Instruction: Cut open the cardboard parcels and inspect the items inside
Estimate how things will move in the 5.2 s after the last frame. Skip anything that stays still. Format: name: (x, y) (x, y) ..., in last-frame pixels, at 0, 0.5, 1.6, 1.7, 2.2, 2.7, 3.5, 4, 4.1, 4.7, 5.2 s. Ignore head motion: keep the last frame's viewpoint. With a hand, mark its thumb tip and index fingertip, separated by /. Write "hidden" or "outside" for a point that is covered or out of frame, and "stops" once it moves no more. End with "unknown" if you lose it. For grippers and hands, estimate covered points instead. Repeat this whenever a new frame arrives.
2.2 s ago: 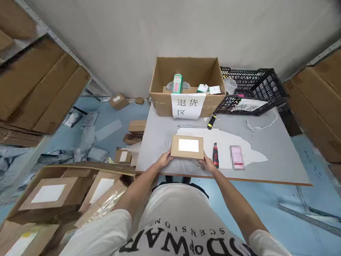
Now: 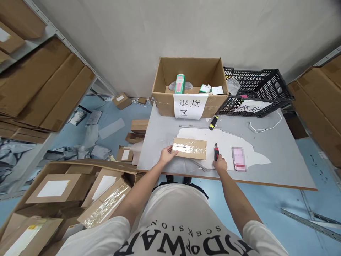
red and black utility knife: (216, 153) hidden (176, 152) (176, 152) (174, 154) (186, 154) (218, 154) (227, 156) (227, 155) (219, 160) (219, 159)
left hand: (178, 152)/(174, 145) (178, 153)/(178, 153) (178, 159)/(181, 152) (178, 158)/(180, 152) (177, 157)/(179, 152) (177, 156)/(179, 152) (176, 156)/(180, 151) (177, 156)/(180, 151) (180, 157)/(180, 151) (190, 159)/(188, 145) unknown

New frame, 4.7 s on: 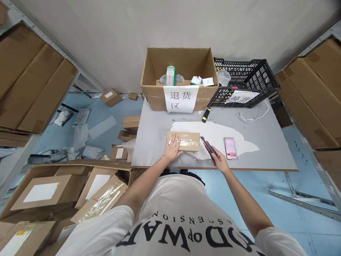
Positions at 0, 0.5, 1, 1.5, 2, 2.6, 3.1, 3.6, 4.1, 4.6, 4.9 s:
red and black utility knife: (209, 149) (209, 149) (210, 153) (211, 160) (215, 158) (186, 147) (176, 147) (197, 128) (194, 134) (195, 145) (193, 150)
right hand: (212, 153)/(212, 147) (212, 154)/(211, 147) (213, 156)/(211, 150) (213, 164)/(212, 156) (218, 164)/(219, 156) (190, 156)/(190, 146) (176, 163)/(177, 149) (197, 136)/(197, 129) (194, 137)/(192, 134) (195, 148)/(195, 143) (193, 154)/(193, 149)

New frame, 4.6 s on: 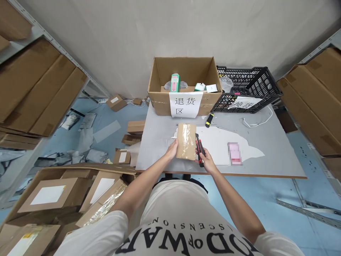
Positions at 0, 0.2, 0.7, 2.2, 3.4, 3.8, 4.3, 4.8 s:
red and black utility knife: (200, 150) (198, 155) (203, 139) (202, 154) (207, 156) (207, 160) (208, 165) (213, 159)
left hand: (177, 140)/(182, 140) (180, 143)/(182, 143) (168, 154)/(175, 155) (174, 142)/(168, 136) (180, 155)/(173, 137) (180, 155)/(172, 136) (180, 155)/(172, 136) (177, 151)/(173, 140)
right hand: (200, 153)/(200, 147) (198, 158)/(198, 153) (202, 141)/(201, 138) (202, 157)/(201, 153) (208, 157)/(207, 150) (209, 163)/(207, 155) (209, 168)/(208, 159) (215, 166)/(216, 154)

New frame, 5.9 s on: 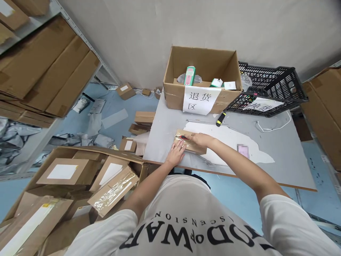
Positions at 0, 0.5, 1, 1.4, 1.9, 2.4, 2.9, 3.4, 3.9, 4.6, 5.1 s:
red and black utility knife: (186, 137) (197, 140) (226, 146) (238, 152) (229, 147) (224, 145) stops
left hand: (184, 154)/(186, 145) (183, 155)/(186, 146) (184, 154)/(186, 145) (183, 155)/(186, 145) (182, 155)/(186, 146) (182, 156)/(186, 146) (182, 156)/(186, 146) (182, 158)/(186, 145) stops
right hand: (193, 142)/(184, 136) (202, 143)/(193, 139) (234, 151)/(220, 146) (245, 161)/(232, 150) (222, 157)/(223, 148) (217, 156)/(218, 148) (217, 152)/(220, 144) (196, 144)/(195, 135) (195, 142)/(195, 135) (201, 136)/(199, 136) (199, 127)/(200, 129)

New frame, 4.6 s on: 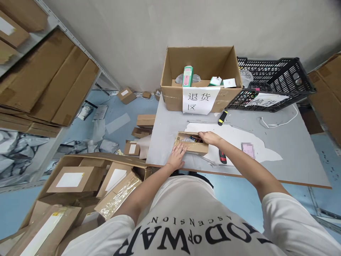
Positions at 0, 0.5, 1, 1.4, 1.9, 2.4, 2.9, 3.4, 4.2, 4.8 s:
left hand: (184, 163)/(187, 147) (185, 164)/(188, 148) (185, 161)/(188, 147) (176, 153)/(180, 133) (177, 152)/(180, 134) (177, 151)/(179, 135) (179, 152)/(181, 135) (178, 151)/(180, 134) (187, 144)/(177, 133) (174, 142)/(175, 135)
right hand: (202, 137)/(200, 137) (200, 128)/(201, 130) (198, 127)/(201, 127) (200, 135)/(197, 128) (181, 149)/(179, 139) (196, 151)/(193, 145) (210, 149)/(207, 148) (207, 159)/(202, 150) (206, 144)/(211, 139) (221, 145)/(220, 138)

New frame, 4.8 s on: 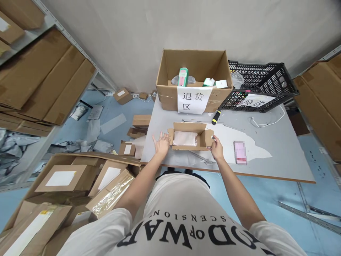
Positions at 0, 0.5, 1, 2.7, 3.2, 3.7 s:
small taped cardboard parcel: (190, 137) (191, 136) (188, 139) (187, 147) (165, 145) (165, 145)
white foam sleeve: (185, 139) (185, 139) (185, 139) (189, 132) (193, 126) (188, 136)
left hand: (168, 140)/(170, 133) (175, 143)/(171, 134) (180, 153)/(171, 134) (182, 149)/(171, 135) (194, 149)/(183, 133) (182, 140)/(185, 137)

